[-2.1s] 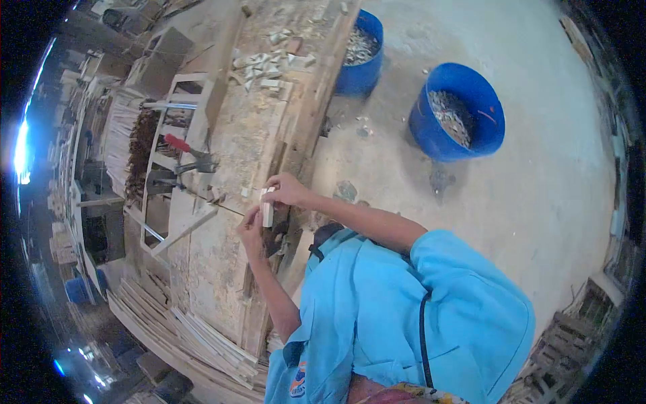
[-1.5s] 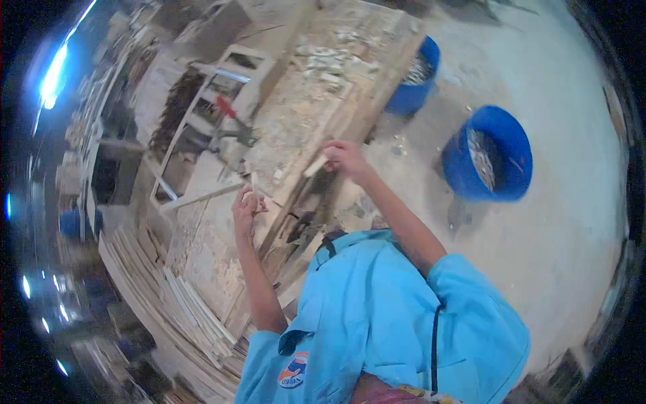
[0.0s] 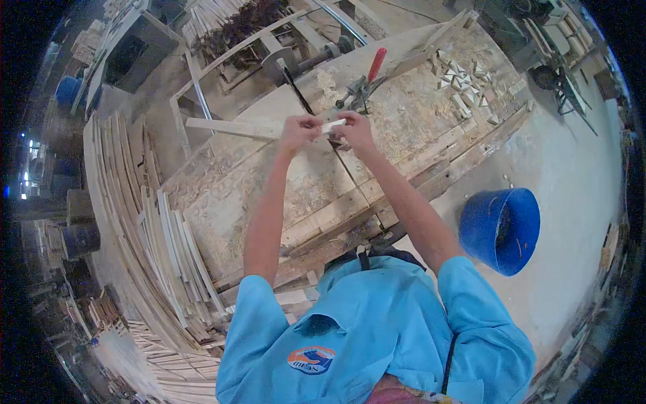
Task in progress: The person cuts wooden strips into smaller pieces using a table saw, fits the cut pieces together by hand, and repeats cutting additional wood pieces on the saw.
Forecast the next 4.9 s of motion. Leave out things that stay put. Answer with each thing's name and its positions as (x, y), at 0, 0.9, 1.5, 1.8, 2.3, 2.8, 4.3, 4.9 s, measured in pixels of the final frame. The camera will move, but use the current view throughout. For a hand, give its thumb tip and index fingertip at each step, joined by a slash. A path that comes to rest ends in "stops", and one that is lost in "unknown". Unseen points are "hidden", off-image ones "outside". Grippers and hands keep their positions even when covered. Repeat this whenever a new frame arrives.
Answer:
wooden sliding saw table: (333, 167) (333, 167) (333, 167) (333, 167) (333, 167) (344, 161) (349, 167) (336, 161)
red-handled toggle clamp: (365, 86) (365, 86) (362, 96) (359, 105) (361, 100) stops
left hand: (320, 129)/(322, 124) (316, 127)/(311, 124) (315, 136)/(316, 129) (313, 133)/(315, 127) (328, 191)/(319, 176) (348, 225)/(334, 206) (359, 232)/(344, 210) (352, 226)/(340, 204)
right hand: (334, 127)/(336, 117) (356, 121)/(361, 115) (383, 53)/(385, 56) (381, 70)/(380, 74) (386, 68)/(386, 69) (397, 268)/(401, 246) (379, 255)/(386, 239) (386, 246)/(385, 233)

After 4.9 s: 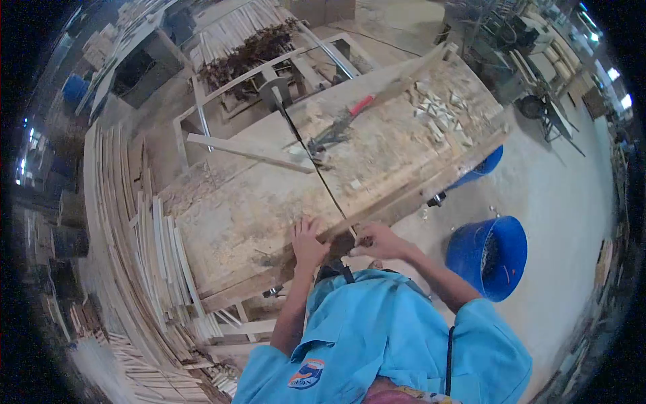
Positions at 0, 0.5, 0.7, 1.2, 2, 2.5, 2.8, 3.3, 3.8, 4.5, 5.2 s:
small pale wood piece: (311, 162) (311, 162) (311, 162) (311, 156) (307, 151) (323, 182) (342, 184) (321, 177) (302, 156) (314, 158) (310, 155)
small pale wood piece: (312, 160) (312, 160) (312, 160) (312, 154) (309, 150) (327, 181) (347, 183) (347, 193) (361, 193) (323, 156) (312, 153)
left hand: (329, 239)/(319, 218) (330, 244)/(320, 221) (332, 241)/(321, 218) (303, 157)/(302, 142) (304, 155)/(304, 147) (326, 185)/(323, 179) (353, 185)/(348, 180) (317, 181)/(314, 173) (297, 147)/(296, 145) (313, 152)/(316, 151) (306, 153)/(305, 149)
right hand: (356, 254)/(357, 243) (366, 100)/(365, 103) (364, 87)/(364, 92) (335, 144)/(334, 144) (319, 147)/(323, 145) (407, 119)/(398, 124) (354, 176)/(355, 185) (355, 194)/(352, 188) (368, 192)/(366, 186) (326, 155)/(325, 151) (314, 152)/(318, 150)

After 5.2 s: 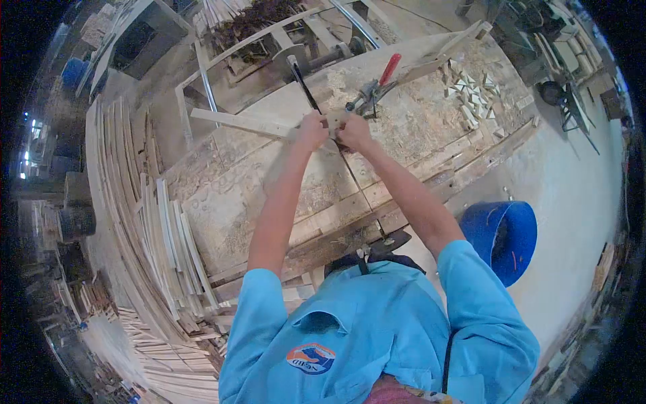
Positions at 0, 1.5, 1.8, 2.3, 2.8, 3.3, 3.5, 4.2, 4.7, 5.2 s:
wooden sliding saw table: (339, 158) (339, 158) (339, 158) (339, 166) (336, 166) (339, 173) (339, 167) stops
red-handled toggle clamp: (376, 89) (374, 103) (368, 102) (364, 106) (364, 106) (364, 106) (364, 106) (364, 106) (370, 103) (374, 92)
left hand: (327, 130)/(326, 126) (322, 132)/(321, 122) (360, 208)/(345, 190) (370, 231)/(354, 206) (366, 228)/(352, 206) (368, 229)/(349, 206) (364, 225)/(347, 203) (364, 229)/(353, 206) (366, 223)/(350, 202) (323, 137)/(323, 126)
right hand: (336, 129)/(340, 126) (396, 68)/(400, 75) (403, 84)/(406, 81) (389, 255)/(390, 247) (385, 253)/(387, 247) (381, 255)/(384, 248) (380, 257)/(384, 249) (394, 198)/(390, 207) (395, 62)/(395, 67) (370, 119)/(372, 119)

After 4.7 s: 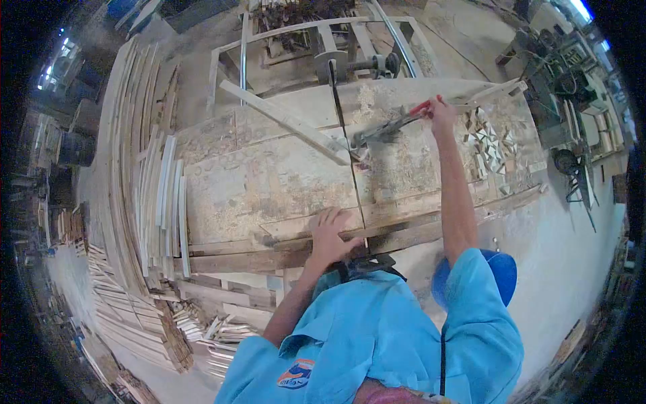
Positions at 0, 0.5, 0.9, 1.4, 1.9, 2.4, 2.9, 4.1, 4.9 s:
small pale wood piece: (352, 151) (352, 151) (346, 143) (344, 141) (400, 199) (446, 236) (459, 241) (443, 229) (341, 177)
small pale wood piece: (353, 149) (353, 149) (347, 141) (346, 138) (407, 190) (452, 233) (463, 240) (464, 244) (430, 226)
left hand: (357, 237)/(348, 213) (340, 145)/(344, 135) (342, 147)/(345, 136) (345, 149)/(341, 133) (406, 198)/(410, 192) (442, 247)/(455, 226) (459, 251)/(467, 235) (439, 239)/(445, 225) (337, 183)/(337, 177)
right hand: (429, 96)/(427, 99) (389, 141)/(391, 142) (351, 145)/(352, 144) (364, 149)/(369, 149) (434, 192)/(421, 184) (458, 240)/(453, 232) (467, 257)/(470, 242) (470, 256)/(471, 243) (438, 234)/(436, 224)

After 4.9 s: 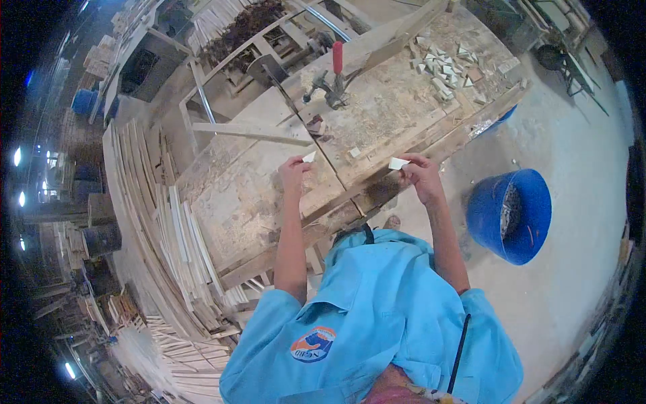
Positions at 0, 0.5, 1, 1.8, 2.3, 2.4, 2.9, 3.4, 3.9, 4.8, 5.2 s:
red-handled toggle clamp: (335, 83) (335, 83) (335, 83) (335, 83) (335, 83) (335, 83) (335, 83) (335, 84) (331, 103) (334, 86) (334, 86)
small pale wood piece: (309, 157) (303, 123) (311, 124) (301, 121) (306, 126) (307, 126) (307, 126) (304, 126) (302, 129) hidden hidden
small pale wood piece: (398, 164) (371, 170) (358, 165) (309, 118) (308, 124) (309, 124) (308, 124) (306, 126) (304, 128) hidden hidden
left hand: (306, 163)/(305, 158) (295, 121)/(296, 117) (309, 123)/(308, 119) (299, 119)/(297, 116) (305, 122)/(303, 119) (305, 123)/(303, 120) (306, 127)/(303, 122) (301, 126)/(303, 126) (304, 128)/(302, 129) (347, 202)/(334, 180) (345, 203)/(333, 181)
right hand: (405, 167)/(400, 159) (376, 172)/(372, 164) (364, 167)/(360, 161) (305, 119)/(311, 115) (310, 121)/(313, 119) (309, 120)/(312, 118) (316, 120)/(318, 118) (333, 47)/(338, 51) (357, 66)/(358, 67) (350, 234)/(352, 223) (353, 231)/(355, 223)

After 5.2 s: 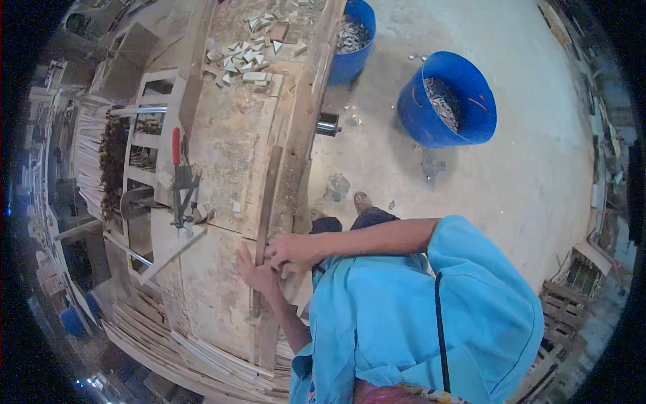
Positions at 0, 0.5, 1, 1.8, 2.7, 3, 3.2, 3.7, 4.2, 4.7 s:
small pale wood piece: hidden hidden hidden hidden (186, 224) (190, 222) (193, 221) (188, 207) (252, 193) (334, 154)
left hand: (269, 251)/(243, 244) (261, 248)/(239, 240) (257, 241)/(238, 235) (266, 256)/(244, 249) (186, 232)/(179, 230) (192, 223)/(191, 222) (190, 223)/(191, 223) (188, 221)/(184, 216) (141, 257)/(138, 247) (332, 156)/(321, 126)
right hand: (287, 275)/(281, 268) (287, 272)/(278, 263) (280, 268)/(274, 259) (196, 171)/(200, 175) (190, 202)/(191, 199) (191, 218)/(195, 214) (190, 218)/(192, 214) (185, 204)/(187, 200) (252, 191)/(254, 192) (340, 148)/(330, 150)

